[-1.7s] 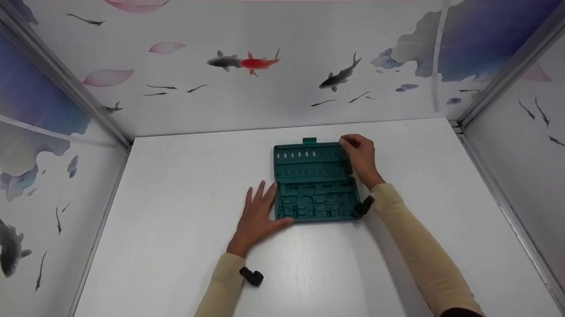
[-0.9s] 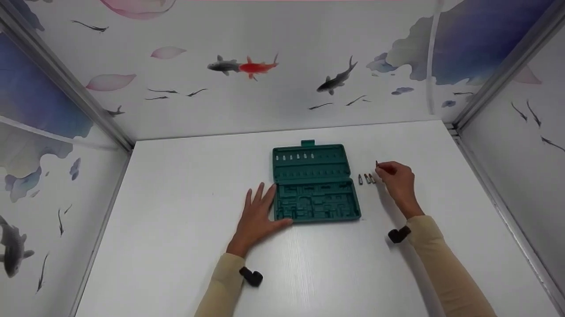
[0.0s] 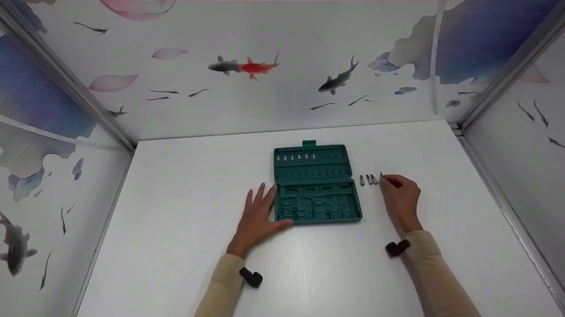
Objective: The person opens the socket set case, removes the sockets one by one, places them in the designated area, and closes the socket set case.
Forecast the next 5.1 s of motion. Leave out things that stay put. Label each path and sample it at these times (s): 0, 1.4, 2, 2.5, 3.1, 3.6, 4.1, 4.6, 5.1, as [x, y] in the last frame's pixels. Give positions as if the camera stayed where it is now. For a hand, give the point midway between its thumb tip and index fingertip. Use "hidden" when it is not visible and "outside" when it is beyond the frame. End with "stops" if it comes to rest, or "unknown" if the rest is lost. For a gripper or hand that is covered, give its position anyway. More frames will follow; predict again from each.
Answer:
right hand: [385, 178] [378, 179] [370, 169] [340, 162] [318, 158] stops

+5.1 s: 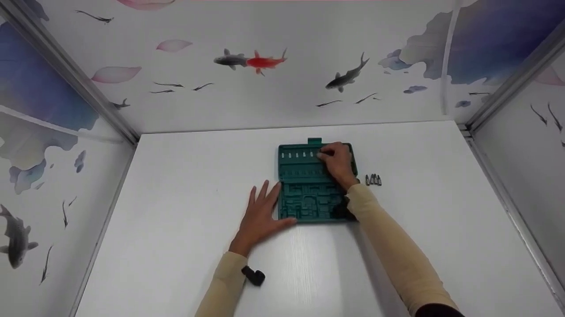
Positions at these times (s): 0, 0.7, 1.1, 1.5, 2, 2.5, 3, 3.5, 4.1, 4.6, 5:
small silver bit socket: [320, 152] [344, 156] [366, 166] [381, 169] [386, 178] [384, 178] [383, 179] [382, 180] hidden hidden hidden
right hand: [323, 152] [347, 160] [368, 168] [384, 174] [390, 182] [387, 181] [387, 181] [387, 181] [377, 164] [349, 158] [329, 158]

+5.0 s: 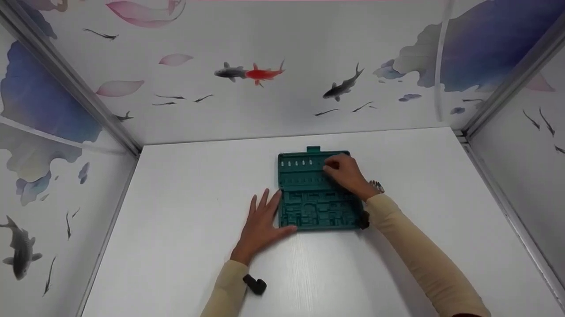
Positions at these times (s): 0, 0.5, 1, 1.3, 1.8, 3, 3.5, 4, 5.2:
small silver bit socket: [311, 162] [311, 162] [311, 161] [311, 162] [311, 161] [335, 160] [362, 167] [388, 180] [384, 187]
right hand: [328, 165] [317, 163] [317, 162] [318, 162] [316, 162] [338, 163] [364, 171] [389, 183] [388, 187]

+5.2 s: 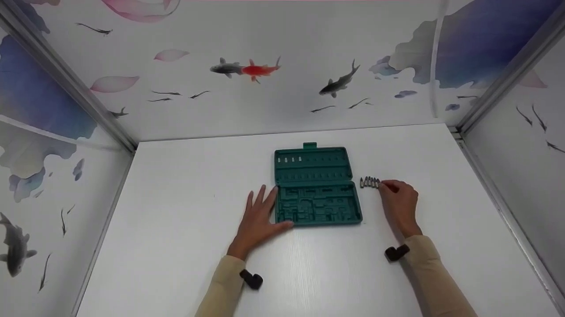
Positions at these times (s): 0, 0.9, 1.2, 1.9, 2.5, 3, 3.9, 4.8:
small silver bit socket: [300, 158] [300, 158] [300, 158] [300, 158] [300, 159] [300, 159] [300, 157] [354, 152]
right hand: [384, 183] [358, 169] [340, 168] [315, 162] [304, 160] [305, 159] [305, 155] [353, 156]

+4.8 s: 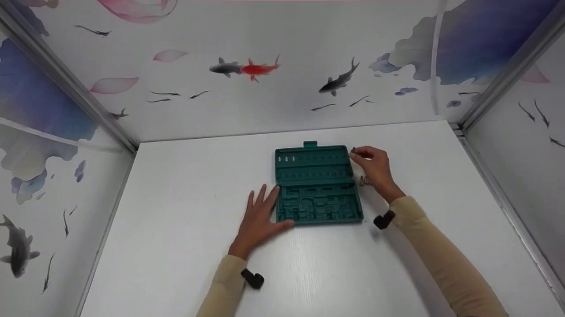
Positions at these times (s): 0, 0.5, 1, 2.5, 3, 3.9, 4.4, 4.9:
small silver bit socket: [354, 151] [377, 162] [385, 170] [383, 180] stops
right hand: [354, 154] [377, 166] [386, 174] [387, 180] [361, 166] [316, 161] [301, 161] [297, 160]

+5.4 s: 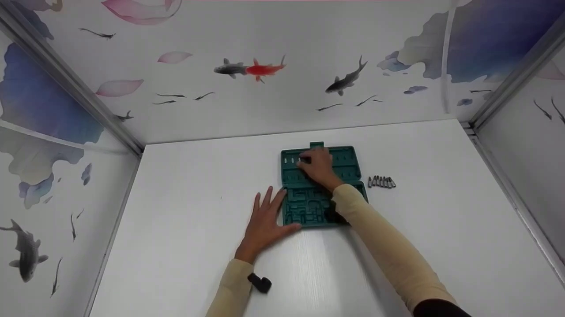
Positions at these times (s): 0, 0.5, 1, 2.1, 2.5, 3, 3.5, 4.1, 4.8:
small silver bit socket: [299, 159] [299, 160] [300, 158] [325, 150] [353, 162] [386, 171] [396, 174] [397, 178] [394, 180]
right hand: [303, 160] [305, 159] [303, 158] [329, 153] [356, 165] [386, 174] [397, 178] stops

